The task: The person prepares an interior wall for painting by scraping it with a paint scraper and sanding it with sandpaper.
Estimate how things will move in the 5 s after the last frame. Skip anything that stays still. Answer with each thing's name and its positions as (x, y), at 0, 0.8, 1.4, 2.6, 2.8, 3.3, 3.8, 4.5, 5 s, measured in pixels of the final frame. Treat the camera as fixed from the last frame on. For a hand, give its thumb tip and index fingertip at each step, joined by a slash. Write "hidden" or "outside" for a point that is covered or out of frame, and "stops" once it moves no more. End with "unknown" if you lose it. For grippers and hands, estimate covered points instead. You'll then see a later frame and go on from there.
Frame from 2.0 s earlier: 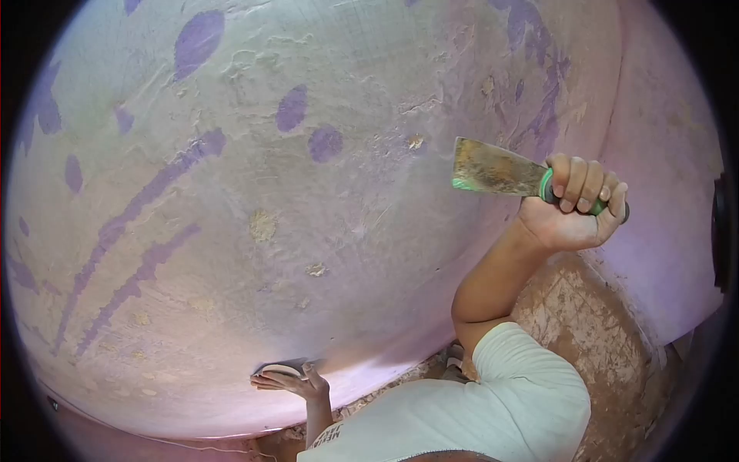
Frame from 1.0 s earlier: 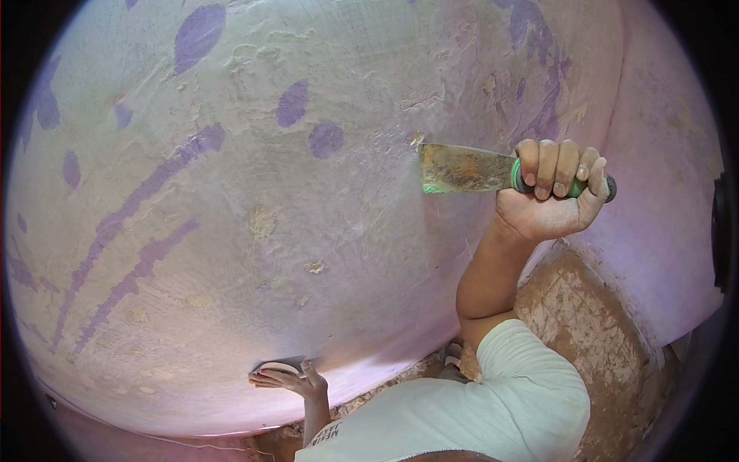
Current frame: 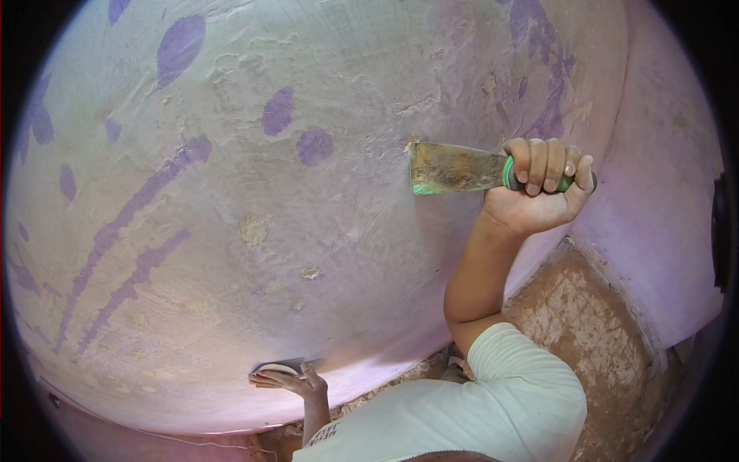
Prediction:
green-handled paint scraper: (506, 172) (522, 182) (524, 178) (526, 200) (464, 305) (412, 384) (485, 335) (500, 328) (474, 343)
folded sheet of sandpaper: hidden hidden (276, 368) (276, 368) (272, 372) (397, 358) (464, 345) (496, 320) (530, 291)
right hand: (599, 162)/(578, 185) (613, 177)/(590, 201) (610, 166)/(594, 191) (613, 192)/(595, 213) (459, 314)/(461, 312) (398, 401)/(389, 372) (467, 338)/(468, 330) (498, 304)/(494, 303) (531, 252)/(522, 264)

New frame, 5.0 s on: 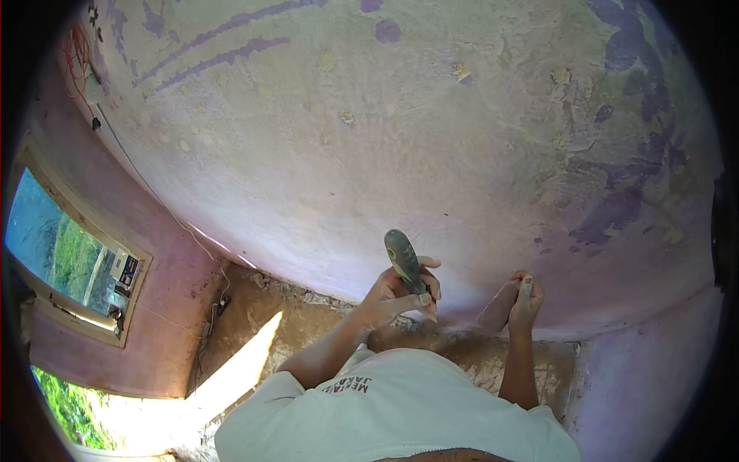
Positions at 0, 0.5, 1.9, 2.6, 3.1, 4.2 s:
green-handled paint scraper: (413, 277) (364, 204) (374, 75) (366, 78) (366, 68) (376, 89)
folded sheet of sandpaper: (499, 306) (511, 314) (535, 324) stops
left hand: (428, 300)/(433, 267) (362, 204)/(384, 184) (350, 64)/(348, 91) (352, 72)/(344, 105) (357, 60)/(355, 90) (377, 73)/(363, 101)
right hand: (527, 275)/(514, 281) (543, 283)/(525, 290) (570, 301)/(550, 305) stops

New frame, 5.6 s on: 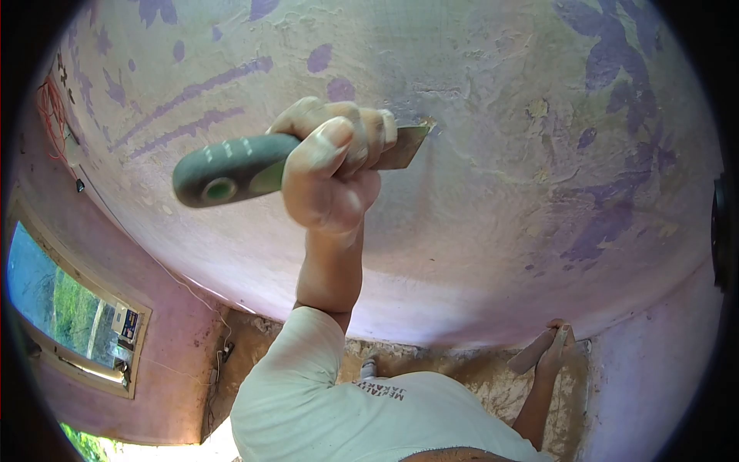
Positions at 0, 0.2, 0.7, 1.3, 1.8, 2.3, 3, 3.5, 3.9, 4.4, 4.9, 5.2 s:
green-handled paint scraper: (318, 159) (329, 151) (291, 167) (315, 139) (310, 131) (293, 148) (311, 151) (437, 268) (479, 251) (492, 238) (495, 246) (494, 218)
folded sheet of sandpaper: (532, 350) (533, 351) (533, 350) (533, 349) (532, 350) (535, 354) (536, 354) (535, 353) (527, 363) (534, 359) (532, 365) (538, 361)
left hand: (333, 133)/(322, 157) (330, 136)/(315, 161) (285, 147)/(280, 171) (293, 129)/(287, 154) (296, 108)/(289, 139) (291, 118)/(287, 150) (330, 119)/(317, 148) (477, 288)/(445, 277) (509, 261)/(499, 256) (525, 255)/(515, 246) stops

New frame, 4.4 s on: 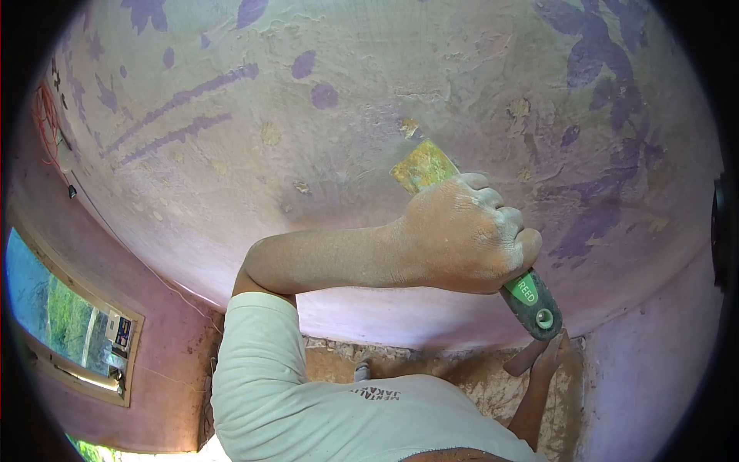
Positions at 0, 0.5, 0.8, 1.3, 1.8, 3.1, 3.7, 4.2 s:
green-handled paint scraper: (476, 237) (478, 244) (477, 217) (484, 228) (485, 236) (492, 234) (495, 244) (483, 215)
left hand: (509, 252)/(498, 244) (506, 256)/(498, 245) (506, 256)/(497, 245) (509, 253)/(507, 240) (511, 256)/(509, 242) (526, 244)/(505, 230) (522, 256)/(507, 246) (512, 248)/(498, 236)
right hand: (564, 326)/(545, 331) (564, 329)/(545, 333) (564, 333)/(546, 337) (565, 337)/(548, 340) (567, 341)/(548, 345) stops

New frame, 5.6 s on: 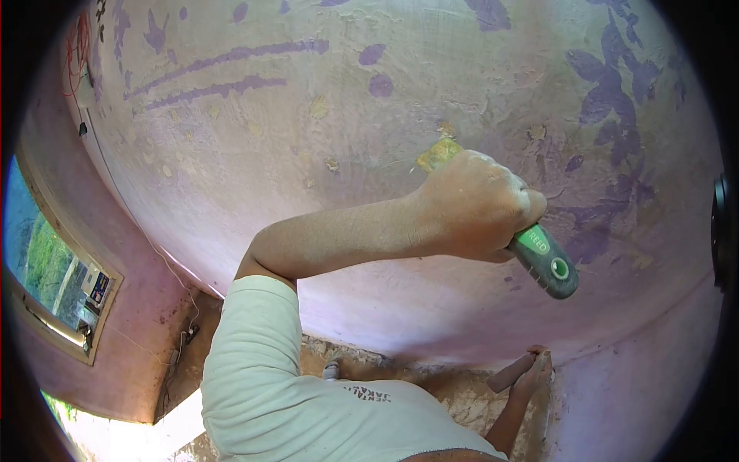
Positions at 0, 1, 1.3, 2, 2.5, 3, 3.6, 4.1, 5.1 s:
green-handled paint scraper: (494, 213) (483, 208) (478, 216) (486, 216) (485, 199) (400, 255) (269, 316) (230, 266) hidden
folded sheet of sandpaper: (513, 371) (512, 368) (511, 368) (511, 374) (512, 377) (502, 378) (432, 369) (434, 131) (424, 167)
left hand: (517, 238)/(508, 221) (509, 232)/(493, 217) (500, 248)/(488, 230) (507, 244)/(497, 227) (510, 227)/(499, 210) (438, 260)/(411, 261) (282, 307)/(269, 316) (239, 262)/(232, 270) unknown
right hand: (547, 350)/(529, 353) (546, 346)/(529, 349) (545, 344)/(527, 348) (546, 351)/(529, 355) (547, 357)/(530, 359) (528, 353)/(518, 358) (431, 365)/(431, 362) (422, 159)/(430, 132) (424, 174)/(425, 145)

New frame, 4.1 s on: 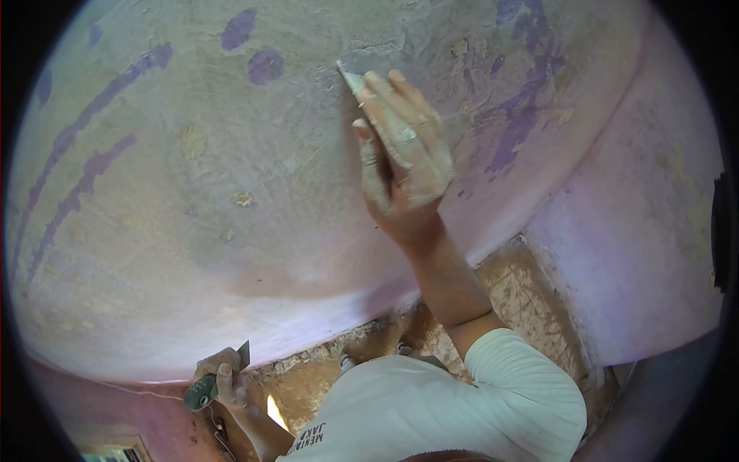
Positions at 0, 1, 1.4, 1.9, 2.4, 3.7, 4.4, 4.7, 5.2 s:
green-handled paint scraper: (219, 375) hidden hidden hidden hidden hidden hidden (162, 338) (146, 336)
folded sheet of sandpaper: (360, 92) (352, 140) (384, 113) hidden hidden (346, 95) (502, 17) (503, 7) (198, 223)
right hand: (356, 133)/(360, 96) (353, 147)/(342, 114) (367, 133)/(371, 95) unknown

